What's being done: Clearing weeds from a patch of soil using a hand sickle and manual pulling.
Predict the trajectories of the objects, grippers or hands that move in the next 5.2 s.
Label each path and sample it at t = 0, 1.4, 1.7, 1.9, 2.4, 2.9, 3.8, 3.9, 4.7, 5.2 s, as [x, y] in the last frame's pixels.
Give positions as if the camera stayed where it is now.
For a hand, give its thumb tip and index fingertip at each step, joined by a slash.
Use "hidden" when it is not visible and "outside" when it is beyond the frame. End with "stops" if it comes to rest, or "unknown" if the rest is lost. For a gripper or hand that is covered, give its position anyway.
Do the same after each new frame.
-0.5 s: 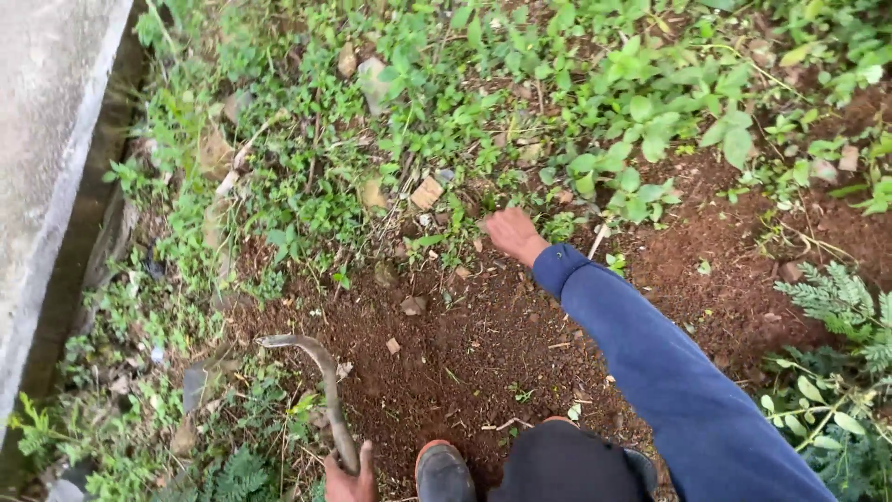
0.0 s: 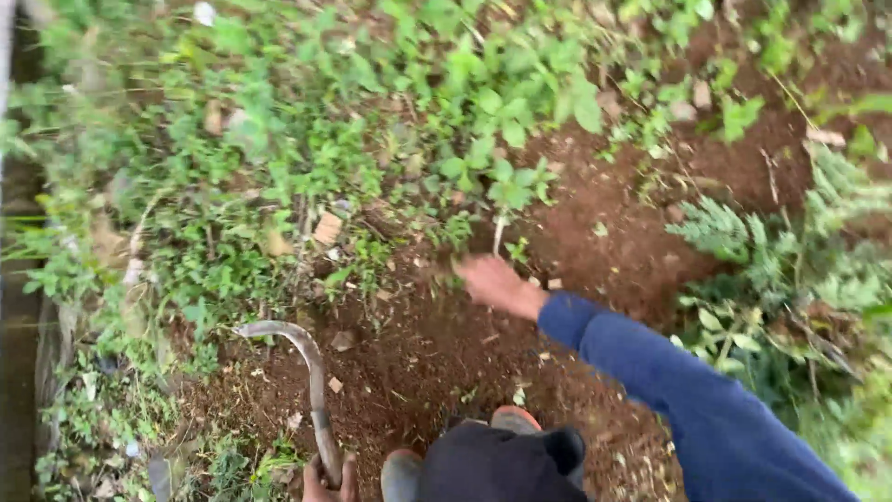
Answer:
curved hand sickle: [316, 383] [397, 330] [475, 298] [525, 228] [504, 239] [433, 283] [397, 317] [398, 274] [377, 314] [400, 320]
handful of green weeds: hidden [557, 327] [580, 310] [601, 297] [613, 289] [612, 288] [530, 253] [531, 258] [494, 246] [495, 251]
left hand: [354, 452]/[327, 456] [346, 412]/[346, 389] [417, 340]/[397, 338] [475, 269]/[455, 274] [453, 285]/[437, 289] [391, 326]/[372, 331] [373, 360]/[355, 374] [378, 326]/[364, 346] [373, 359]/[362, 381] [385, 373]/[367, 389]
right hand: [476, 282]/[450, 258] [524, 347]/[547, 339] [548, 319]/[565, 320] [570, 310]/[581, 309] [597, 301]/[607, 264] [596, 303]/[610, 265] [521, 261]/[519, 228] [519, 270]/[515, 236] [488, 263]/[481, 232] [483, 265]/[472, 232]

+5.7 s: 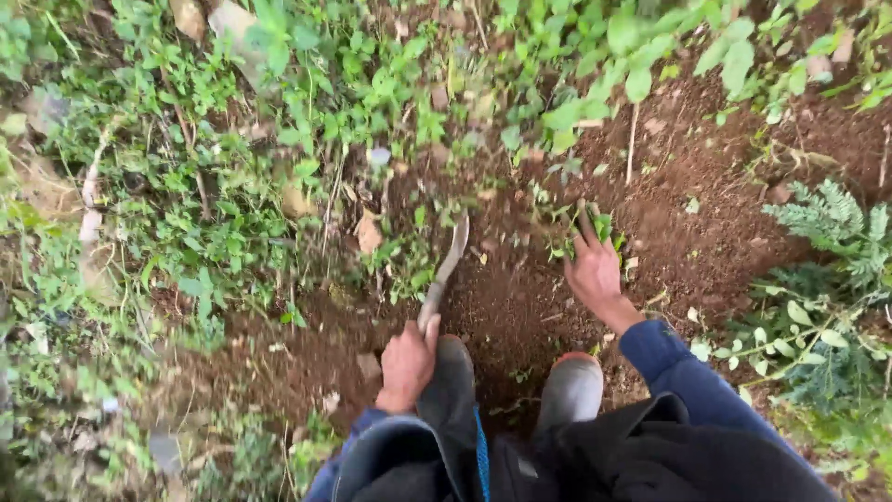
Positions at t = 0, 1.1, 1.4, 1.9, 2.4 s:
curved hand sickle: [445, 273] [450, 274] [469, 333] [340, 327] [372, 310]
handful of green weeds: [584, 233] [580, 235] [521, 195] [426, 256] [532, 183]
left hand: [439, 321]/[419, 340] [436, 329]/[415, 342] [422, 401]/[405, 411] [352, 383]/[365, 391] [376, 374]/[381, 382]
right hand: [573, 247]/[567, 210] [569, 250]/[566, 220] [520, 219]/[491, 177] [428, 275]/[396, 263] [509, 203]/[516, 178]

